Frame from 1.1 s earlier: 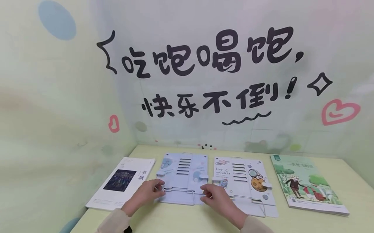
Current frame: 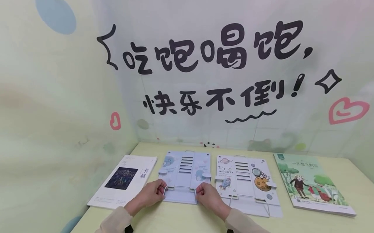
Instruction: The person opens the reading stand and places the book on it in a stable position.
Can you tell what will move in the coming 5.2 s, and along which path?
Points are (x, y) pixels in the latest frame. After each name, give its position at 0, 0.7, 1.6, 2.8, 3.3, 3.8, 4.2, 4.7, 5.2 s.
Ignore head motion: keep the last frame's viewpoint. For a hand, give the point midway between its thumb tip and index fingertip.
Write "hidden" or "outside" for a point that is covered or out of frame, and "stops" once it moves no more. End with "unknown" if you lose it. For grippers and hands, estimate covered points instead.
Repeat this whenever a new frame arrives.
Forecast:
left hand: (160, 194) (158, 195) (159, 185) (158, 165) (158, 166) (158, 166) (157, 164) (156, 162) (154, 162)
right hand: (191, 196) (192, 198) (199, 183) (206, 166) (205, 166) (206, 166) (206, 163) stops

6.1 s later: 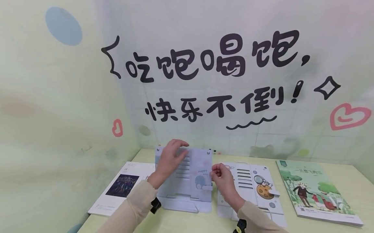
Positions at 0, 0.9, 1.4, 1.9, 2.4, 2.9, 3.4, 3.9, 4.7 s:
light blue reading stand: (184, 179) (184, 180) (179, 184) (177, 190) (175, 196) stops
left hand: (182, 148) (189, 151) (184, 159) (178, 169) (176, 176) (175, 178) (177, 176) (176, 174) (177, 173)
right hand: (206, 171) (210, 168) (208, 168) (207, 170) (208, 176) (209, 180) (206, 178) (205, 175) (214, 190)

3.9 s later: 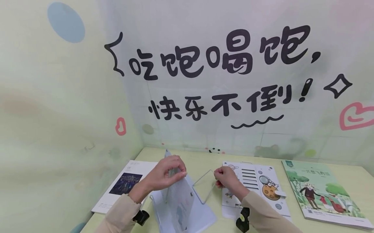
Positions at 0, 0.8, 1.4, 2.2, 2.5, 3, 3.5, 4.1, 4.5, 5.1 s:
left hand: (180, 174) (181, 173) (181, 174) (185, 174) (188, 176) (191, 178) (193, 179) (195, 179) (190, 155) (188, 160)
right hand: (209, 175) (218, 191) (199, 208) (197, 214) (197, 215) (197, 216) (196, 217) (197, 217) (191, 232) (171, 220)

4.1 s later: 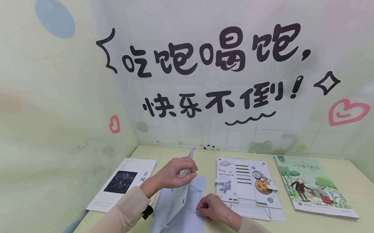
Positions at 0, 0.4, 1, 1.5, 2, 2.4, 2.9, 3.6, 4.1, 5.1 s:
light blue reading stand: (178, 196) (177, 192) (178, 192) (178, 191) (177, 188) (179, 179) (180, 171) (181, 168) stops
left hand: (189, 176) (185, 152) (183, 157) (183, 158) (177, 156) (163, 154) (153, 157) (151, 160) (152, 159) (108, 179)
right hand: (192, 213) (186, 227) (166, 216) (166, 214) (175, 210) (192, 189) (201, 169) (203, 159) (203, 158) (145, 204)

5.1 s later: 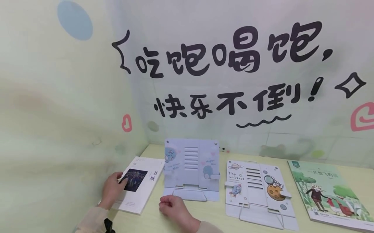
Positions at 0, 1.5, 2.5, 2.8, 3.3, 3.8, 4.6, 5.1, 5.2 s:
white book with dark cover picture: (136, 183) (136, 183) (134, 185) (133, 185) (139, 179) (161, 155) (189, 142) (189, 150) (190, 150)
right hand: (155, 203) (144, 202) (145, 201) (143, 200) (151, 192) (179, 168) (208, 152) (208, 161) (208, 161)

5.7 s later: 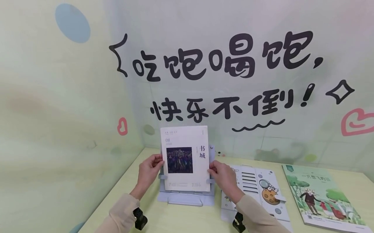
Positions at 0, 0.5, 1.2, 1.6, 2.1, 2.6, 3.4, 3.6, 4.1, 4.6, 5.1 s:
white book with dark cover picture: (186, 159) (185, 165) stops
left hand: (159, 159) (159, 163) (160, 163) (175, 162) (215, 186) (232, 207) (230, 210) (230, 210) (231, 210) (230, 214) (230, 215)
right hand: (203, 170) (203, 175) (204, 174) (224, 169) (261, 188) (267, 211) (267, 215) (267, 215) (267, 217) (269, 220) (270, 223)

